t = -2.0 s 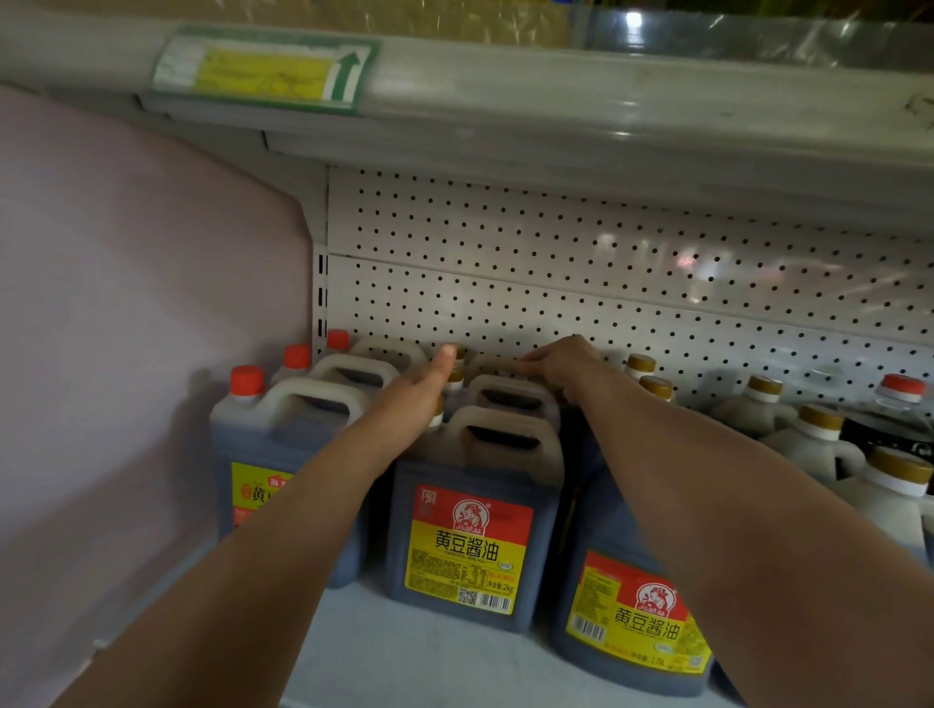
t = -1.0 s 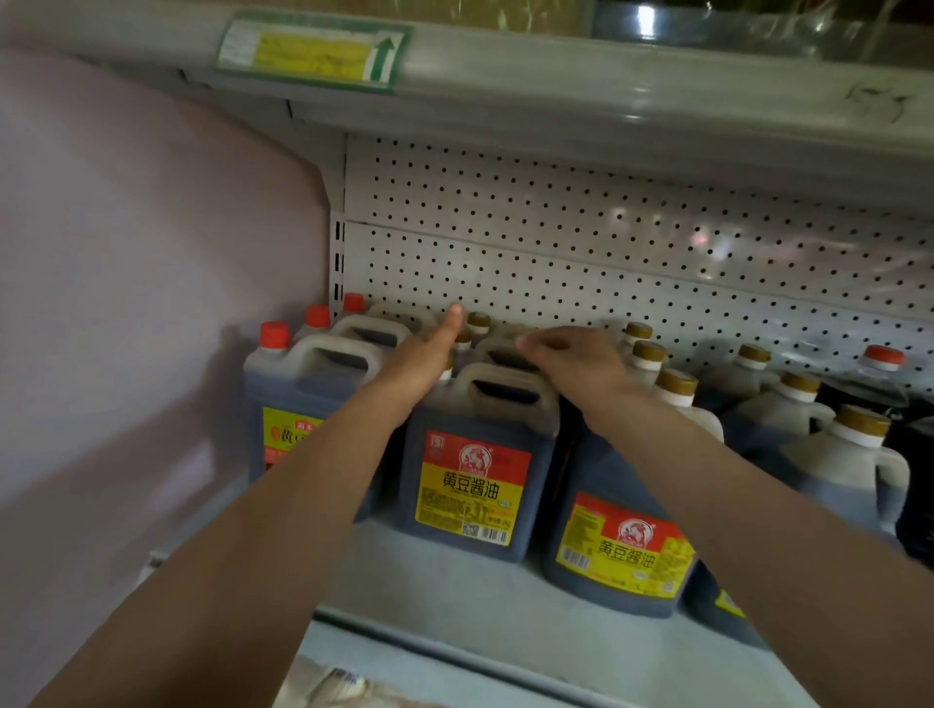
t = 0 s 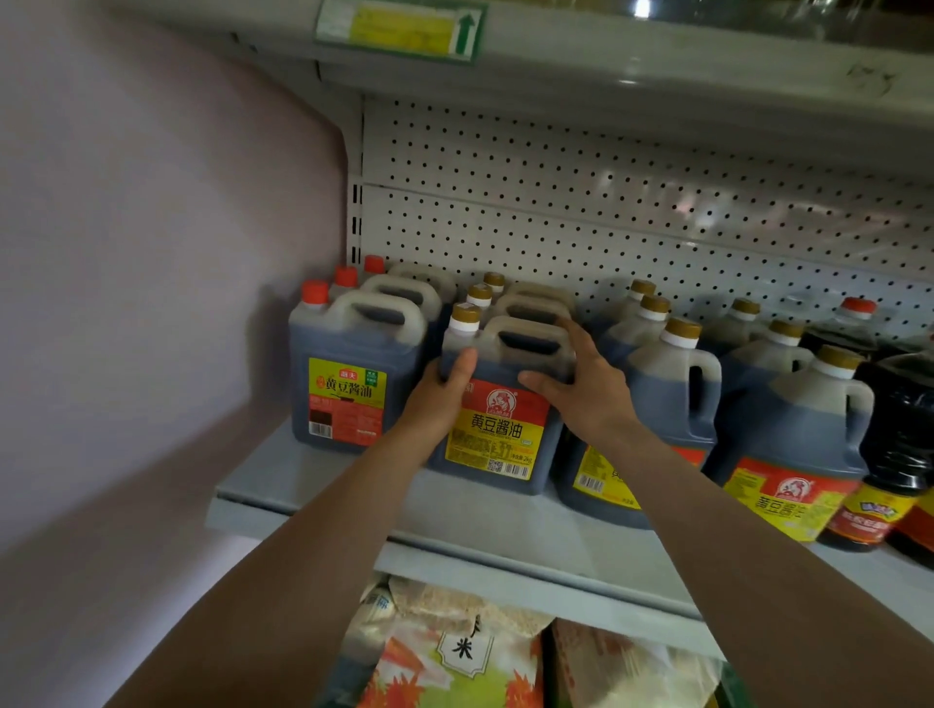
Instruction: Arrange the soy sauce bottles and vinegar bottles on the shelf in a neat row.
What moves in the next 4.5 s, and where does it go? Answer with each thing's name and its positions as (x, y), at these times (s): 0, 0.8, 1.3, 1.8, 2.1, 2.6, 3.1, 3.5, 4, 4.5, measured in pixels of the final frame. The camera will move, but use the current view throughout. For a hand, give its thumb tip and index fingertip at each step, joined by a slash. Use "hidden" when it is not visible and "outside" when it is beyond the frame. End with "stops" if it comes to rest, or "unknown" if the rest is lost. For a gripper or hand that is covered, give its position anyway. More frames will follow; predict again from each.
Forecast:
left hand: (469, 347)/(460, 356) (339, 345)/(293, 340) (327, 297)/(329, 310) (319, 295)/(336, 320) (320, 294)/(337, 322) (331, 252)/(357, 285) (343, 264)/(349, 289) (340, 255)/(355, 291) (346, 273)/(359, 298) (350, 278)/(361, 289)
right hand: (521, 371)/(562, 317) (467, 307)/(498, 299) (364, 285)/(392, 290) (367, 295)/(381, 302) (371, 298)/(388, 309) (416, 255)/(439, 263) (409, 280)/(428, 282) (414, 281)/(432, 284) (421, 257)/(437, 263) (429, 276)/(441, 271)

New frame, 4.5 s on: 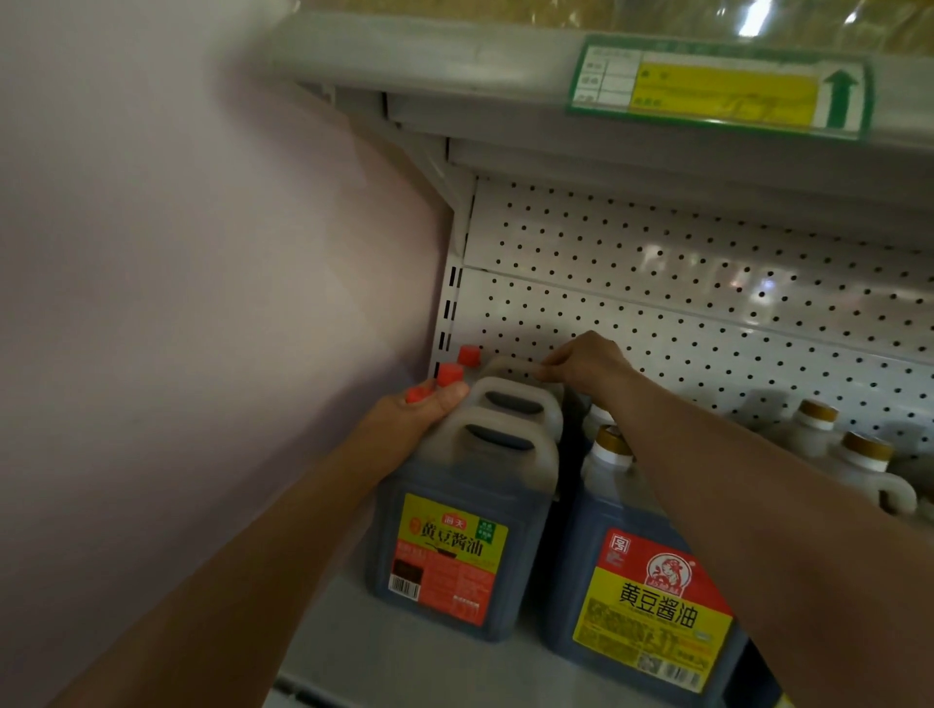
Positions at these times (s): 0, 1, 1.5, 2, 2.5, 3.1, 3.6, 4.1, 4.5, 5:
square soy sauce jug with gold cap: (652, 584) (652, 584) (652, 579) (650, 576) (646, 571) (650, 576) (636, 567) (647, 573) (648, 577) (658, 587)
left hand: (464, 387)/(472, 398) (460, 390)/(468, 406) (466, 416)/(445, 411) (480, 416)/(404, 360) (464, 537)/(517, 417) (704, 505)/(639, 389) (705, 524)/(630, 427) (720, 538)/(643, 428) (730, 539)/(660, 436) (763, 529)/(661, 426)
right hand: (532, 374)/(543, 367) (540, 358)/(555, 359) (620, 509)/(655, 444) (630, 561)/(664, 433) (635, 609)/(695, 445) (682, 579)/(764, 517) (706, 601)/(704, 593) (908, 572)/outside (842, 552)/outside (899, 558)/outside

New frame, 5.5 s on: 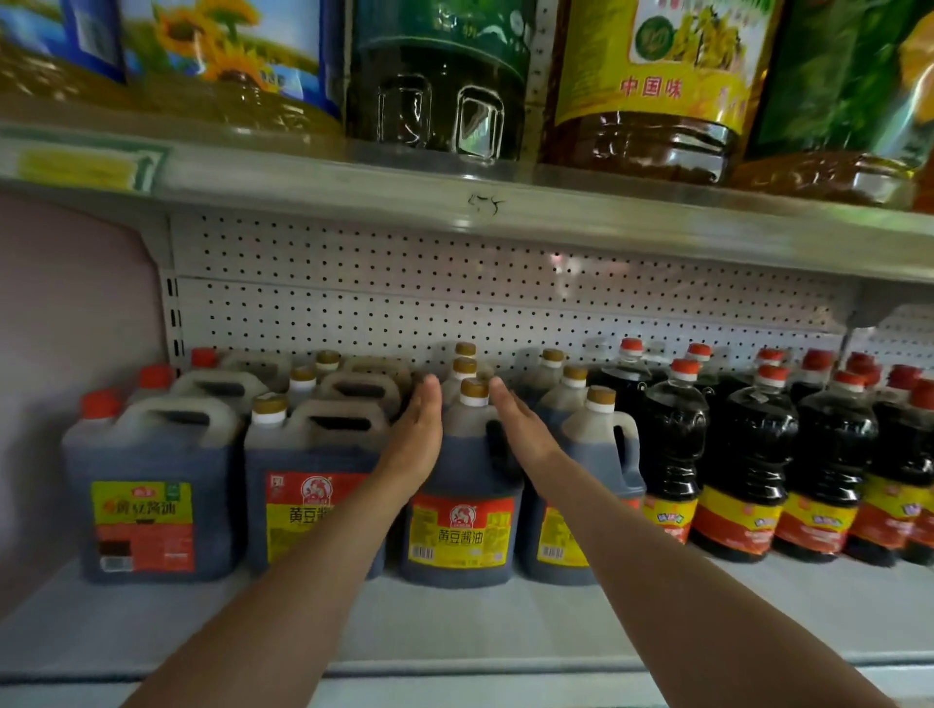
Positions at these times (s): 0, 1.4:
left hand: (434, 376)/(431, 382) (448, 387)/(433, 411)

